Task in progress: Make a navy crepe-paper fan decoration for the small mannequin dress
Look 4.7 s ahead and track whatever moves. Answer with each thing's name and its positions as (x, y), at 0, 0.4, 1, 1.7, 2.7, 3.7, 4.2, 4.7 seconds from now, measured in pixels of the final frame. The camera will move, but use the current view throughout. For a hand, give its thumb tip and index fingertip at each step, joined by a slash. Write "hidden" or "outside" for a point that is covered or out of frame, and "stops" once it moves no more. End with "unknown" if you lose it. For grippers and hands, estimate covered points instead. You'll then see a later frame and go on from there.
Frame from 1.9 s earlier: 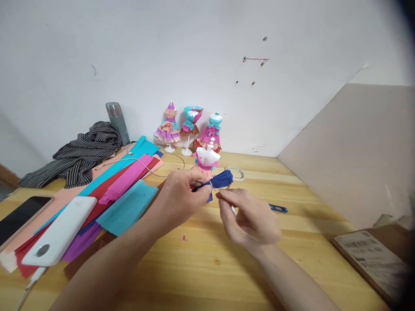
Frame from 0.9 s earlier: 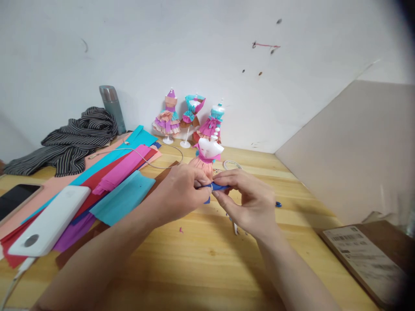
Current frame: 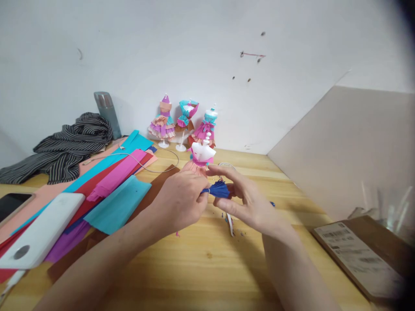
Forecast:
navy pleated crepe-paper fan: (213, 190) (214, 188) (218, 183) (207, 176) (206, 180) (209, 179) (207, 189) (211, 189)
left hand: (203, 190)/(208, 195) (205, 187)/(206, 192) (208, 190)/(231, 150) (215, 174)/(208, 176) (216, 186)/(213, 176) (215, 186)/(206, 186) (213, 196)/(210, 197) unknown
right hand: (214, 198)/(208, 172) (214, 189)/(215, 192) (223, 187)/(224, 193) (214, 187)/(213, 179) (211, 185)/(215, 191) (214, 184)/(219, 186) (213, 191)/(210, 173) (213, 186)/(222, 191)

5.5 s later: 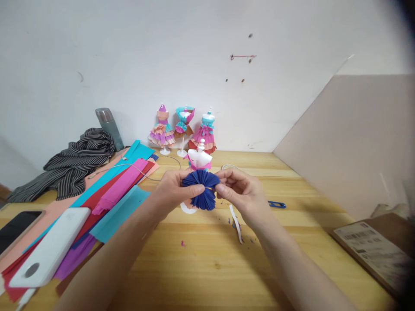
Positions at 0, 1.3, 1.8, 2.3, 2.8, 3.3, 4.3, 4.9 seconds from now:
left hand: (211, 187)/(207, 189) (210, 189)/(209, 186) (211, 186)/(212, 180) (212, 188)/(210, 186) (212, 189)/(211, 188) (211, 188)/(211, 186) (209, 181)/(206, 180) (217, 194)/(213, 190)
right hand: (210, 188)/(212, 182) (210, 187)/(212, 184) (208, 195)/(210, 182) (213, 191)/(211, 175) (211, 192)/(212, 185) (231, 176)/(216, 180) (213, 190)/(216, 194) (213, 190)/(214, 187)

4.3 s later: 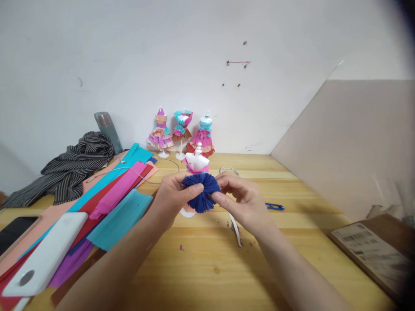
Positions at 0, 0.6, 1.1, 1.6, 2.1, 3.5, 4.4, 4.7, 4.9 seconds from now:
navy pleated crepe-paper fan: (202, 190) (206, 197) (204, 195) (205, 191) (203, 192) (210, 197) (207, 188) (204, 189) (206, 193)
left hand: (206, 185)/(204, 183) (215, 197)/(211, 193) (209, 196)/(211, 189) (213, 193)/(207, 177) (208, 197)/(203, 190) (214, 202)/(212, 195) (215, 201)/(206, 179) (209, 198)/(206, 179) (206, 202)/(208, 179)
right hand: (210, 193)/(213, 197) (210, 193)/(212, 190) (212, 195)/(208, 189) (213, 187)/(221, 192) (209, 194)/(210, 188) (213, 190)/(214, 192) (214, 184)/(218, 188) (212, 186)/(215, 187) (206, 193)/(208, 186)

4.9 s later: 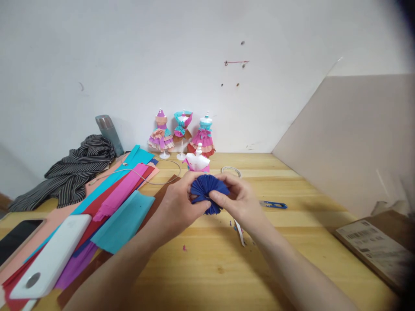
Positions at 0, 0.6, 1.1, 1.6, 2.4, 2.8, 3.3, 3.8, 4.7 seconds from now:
navy pleated crepe-paper fan: (207, 193) (208, 203) (211, 191) (206, 194) (208, 190) (207, 189) (212, 190) stops
left hand: (208, 202)/(209, 180) (204, 211)/(210, 179) (211, 198)/(207, 199) (204, 192)/(204, 193) (212, 193)/(208, 196) (212, 192)/(210, 189) (216, 192)/(212, 191) (213, 190)/(212, 190) (214, 190)/(211, 186)
right hand: (207, 193)/(209, 186) (209, 202)/(209, 200) (213, 193)/(211, 188) (205, 197)/(215, 198) (210, 192)/(216, 193) (216, 189)/(214, 184) (212, 188)/(219, 192) (214, 185)/(216, 190) (220, 185)/(219, 190)

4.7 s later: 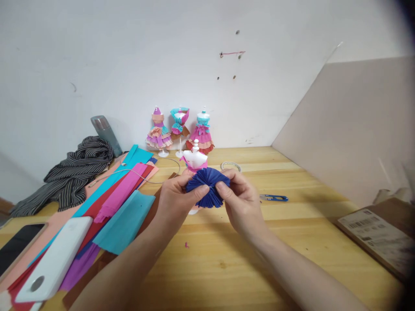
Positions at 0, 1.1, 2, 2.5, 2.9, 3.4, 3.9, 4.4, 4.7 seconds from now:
navy pleated crepe-paper fan: (209, 187) (209, 208) (202, 188) (199, 184) (202, 183) (206, 187) (209, 189) (215, 200) (211, 200)
left hand: (212, 187)/(209, 183) (204, 200)/(212, 199) (205, 185)/(203, 181) (203, 182)/(201, 176) (204, 181)/(203, 175) (210, 186)/(204, 177) (204, 192)/(213, 187) (208, 209)/(213, 197) (204, 203)/(210, 196)
right hand: (217, 182)/(217, 186) (217, 202)/(215, 198) (216, 192)/(211, 196) (215, 191)/(207, 192) (215, 189)/(208, 189) (217, 186)/(215, 190) (220, 199)/(209, 173) (212, 201)/(213, 195) (218, 195)/(213, 199)

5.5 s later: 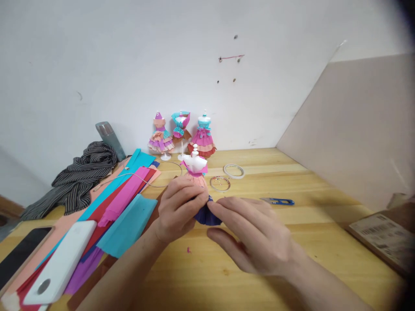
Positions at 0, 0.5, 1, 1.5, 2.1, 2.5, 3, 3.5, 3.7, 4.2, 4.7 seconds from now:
navy pleated crepe-paper fan: (207, 210) (208, 205) (212, 206) (210, 202) (209, 199) (202, 198) (205, 198) (207, 198) (207, 199) (206, 195) (206, 192)
left hand: (207, 205)/(215, 203) (211, 203)/(214, 203) (216, 205)/(217, 204) (215, 201)/(215, 193) (212, 193)/(208, 190) (206, 196)/(206, 199) (209, 198)/(207, 192) (212, 195)/(211, 191) (211, 195)/(210, 188) (209, 192)/(208, 187) (209, 190)/(208, 182)
right hand: (213, 227)/(202, 210) (225, 201)/(222, 208) (227, 198)/(229, 214) (222, 196)/(228, 209) (224, 208)/(218, 217) (224, 202)/(213, 206) (221, 203)/(214, 209) (227, 204)/(216, 210) (225, 201)/(211, 204) (225, 202)/(210, 200) (206, 219)/(205, 165)

